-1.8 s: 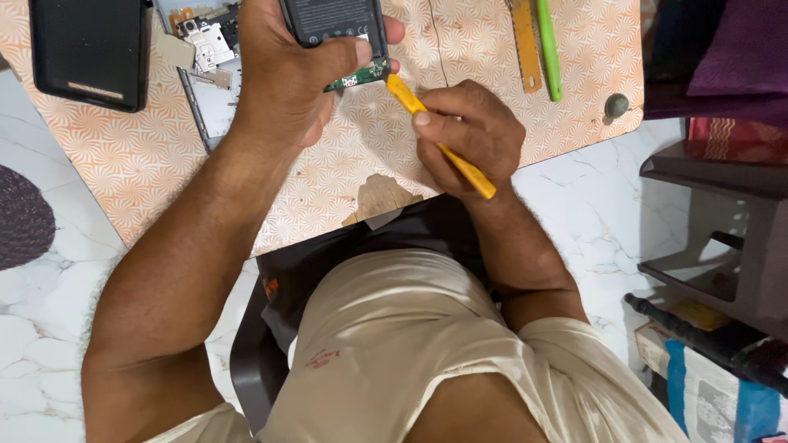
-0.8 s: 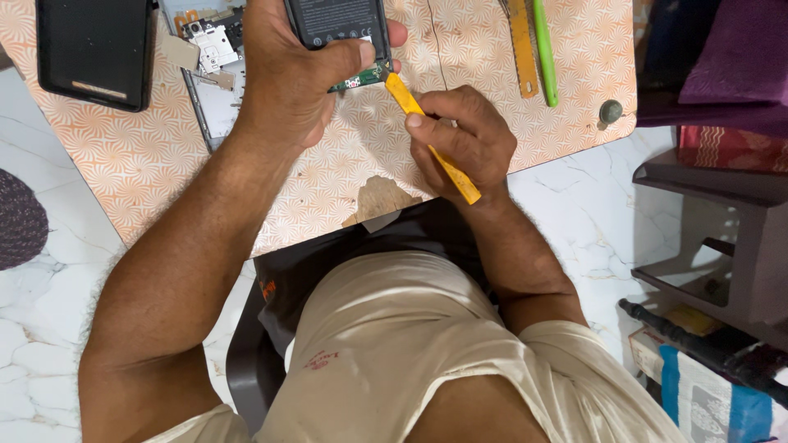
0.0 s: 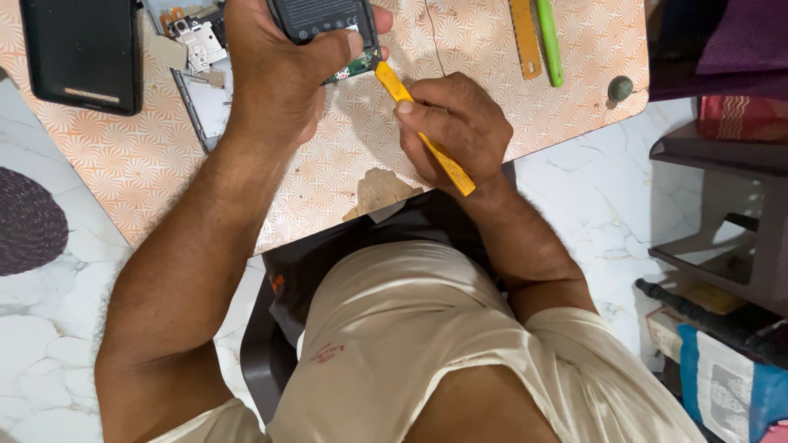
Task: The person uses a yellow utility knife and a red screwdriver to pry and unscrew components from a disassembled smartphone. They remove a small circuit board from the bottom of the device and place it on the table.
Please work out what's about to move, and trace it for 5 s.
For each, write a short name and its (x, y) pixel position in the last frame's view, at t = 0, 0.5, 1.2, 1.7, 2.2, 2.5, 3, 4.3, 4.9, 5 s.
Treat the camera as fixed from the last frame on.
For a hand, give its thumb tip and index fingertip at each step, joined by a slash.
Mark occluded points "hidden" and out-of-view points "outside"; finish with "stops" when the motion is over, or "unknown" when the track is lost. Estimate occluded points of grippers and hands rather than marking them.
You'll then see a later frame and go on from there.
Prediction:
yellow utility knife: (424, 128) (418, 131) (409, 133) (406, 133) (405, 134) (402, 133) (419, 131) (424, 133) (434, 117) (443, 116)
left hand: (352, 30)/(350, 0) (349, 31)/outside (350, 30)/outside (349, 29)/outside (350, 28)/outside (348, 31)/outside (349, 27)/outside (350, 32)/outside (351, 34)/outside (348, 37)/outside
right hand: (399, 109)/(405, 107) (390, 113)/(395, 111) (381, 120)/(385, 115) (378, 124)/(382, 116) (377, 127)/(379, 116) (374, 128)/(379, 119) (392, 110)/(399, 109) (394, 112)/(402, 111) (404, 97)/(421, 91) (411, 96)/(430, 85)

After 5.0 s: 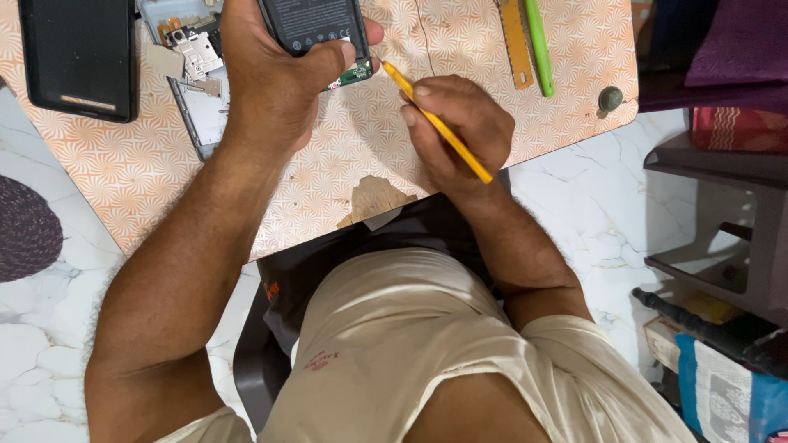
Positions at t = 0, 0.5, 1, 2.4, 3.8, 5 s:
opened smartphone with exposed battery: (314, 25) (312, 25) (312, 25) (312, 33) (336, 54) (338, 64)
yellow utility knife: (436, 122) (454, 94) (454, 93) (482, 80) (429, 58) (429, 58)
red screwdriver: hidden hidden hidden hidden (463, 20) (402, 93)
left hand: (344, 47)/outside (342, 47)/outside (344, 45)/outside (334, 45)/outside (323, 20)/(358, 11) (322, 25)/(352, 28)
right hand: (405, 103)/(423, 92) (438, 91)/(439, 69) (436, 90)/(435, 71) (470, 83)/(467, 62) (504, 36)/(509, 19) (406, 100)/(455, 61)

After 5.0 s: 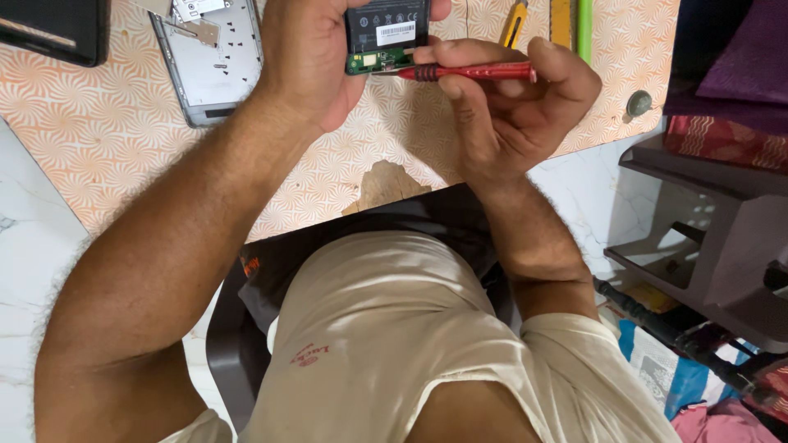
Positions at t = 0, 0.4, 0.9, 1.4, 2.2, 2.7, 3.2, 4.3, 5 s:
red screwdriver: (462, 73) (461, 74) (458, 78) (444, 96) (448, 91) (438, 107) (455, 110) (442, 105) (452, 99)
right hand: (458, 80)/(538, 46) (458, 82)/(536, 50) (455, 86)/(532, 59) (434, 103)/(505, 86) (429, 102)/(516, 80) (426, 122)/(481, 125) (454, 125)/(522, 116) (432, 119)/(490, 118) (454, 113)/(518, 104)

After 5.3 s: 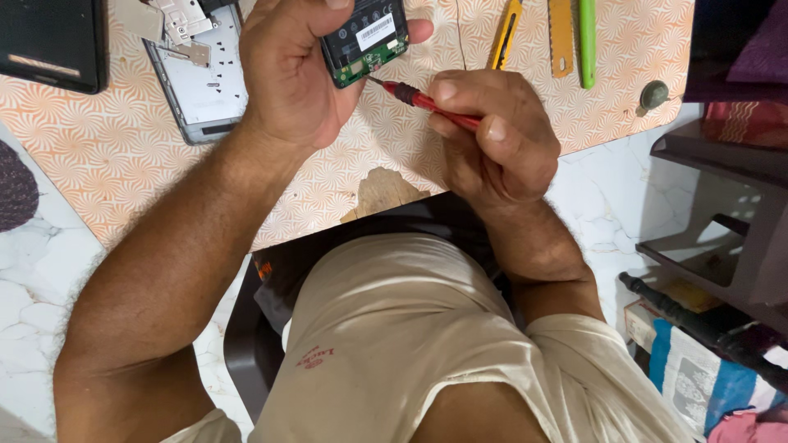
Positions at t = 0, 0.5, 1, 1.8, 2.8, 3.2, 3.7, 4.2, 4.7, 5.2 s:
red screwdriver: (431, 106) (423, 116) (425, 101) (455, 99) (446, 104) (444, 103) (444, 102) (430, 105) (417, 108) (407, 99)
left hand: outside (331, 1)/outside outside outside outside outside outside outside outside outside
right hand: (435, 109)/(487, 120) (415, 137)/(465, 133) (435, 113)/(476, 112) (485, 116)/(546, 95) (470, 120)/(529, 106) (468, 121)/(526, 106) (470, 122)/(528, 104) (443, 125)/(491, 120) (431, 123)/(463, 133) (438, 118)/(456, 125)

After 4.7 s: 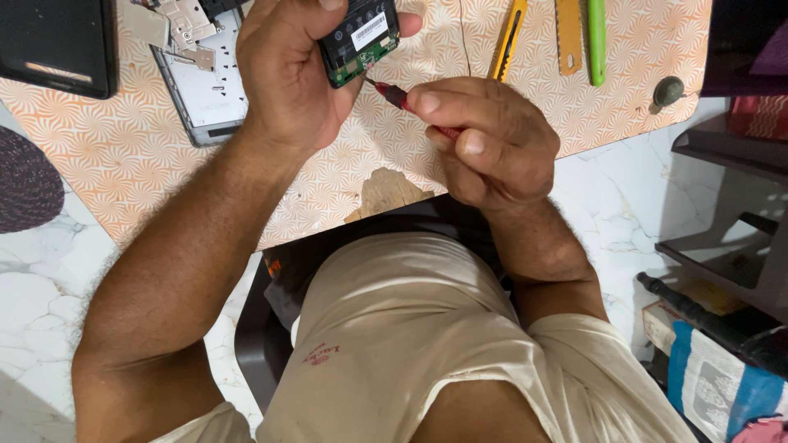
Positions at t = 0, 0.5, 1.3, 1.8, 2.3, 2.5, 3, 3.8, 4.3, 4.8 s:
opened smartphone with exposed battery: (356, 28) (352, 28) (356, 30) (360, 31) (361, 33) (362, 34) (362, 35) outside (501, 54) (569, 102)
red screwdriver: (416, 108) (406, 99) (416, 105) (417, 103) (419, 101) (425, 96) (448, 93) (580, 32) (504, 106) (525, 129)
left hand: outside outside outside outside outside outside outside outside outside outside/(638, 46)
right hand: (432, 123)/(460, 133) (438, 117)/(454, 125) (439, 122)/(449, 127) (423, 123)/(448, 123) (425, 126)/(453, 118) (432, 109)/(461, 92) (477, 106)/(520, 83) (536, 56)/outside (457, 116)/(457, 87) (473, 137)/(477, 105)

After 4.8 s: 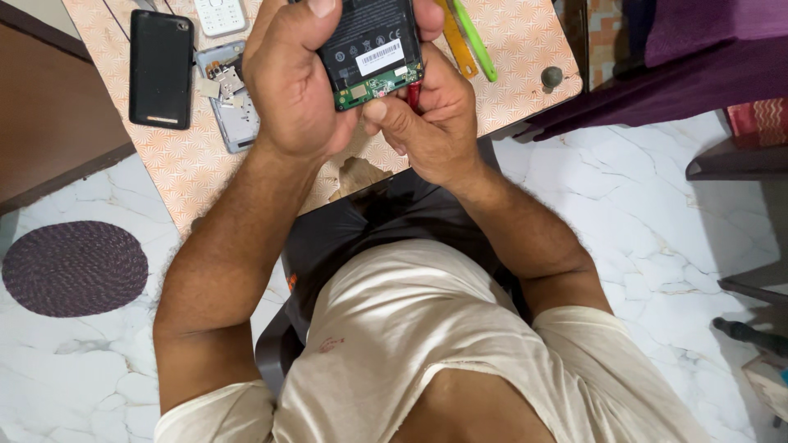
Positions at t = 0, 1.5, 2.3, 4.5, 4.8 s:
opened smartphone with exposed battery: (368, 41) (360, 45) (349, 41) (298, 24) (299, 26)
yellow utility knife: (403, 55) (403, 55) (403, 55) (362, 61) (333, 82)
red screwdriver: (414, 95) (411, 107) (405, 105) (436, 67) (436, 67)
left hand: outside/(389, 10) outside/(384, 27) outside/(367, 18) outside outside
right hand: (377, 102)/(381, 87) (374, 112)/(377, 94) (362, 113)/(364, 93) (359, 79)/(348, 45) (341, 96)/(318, 55)

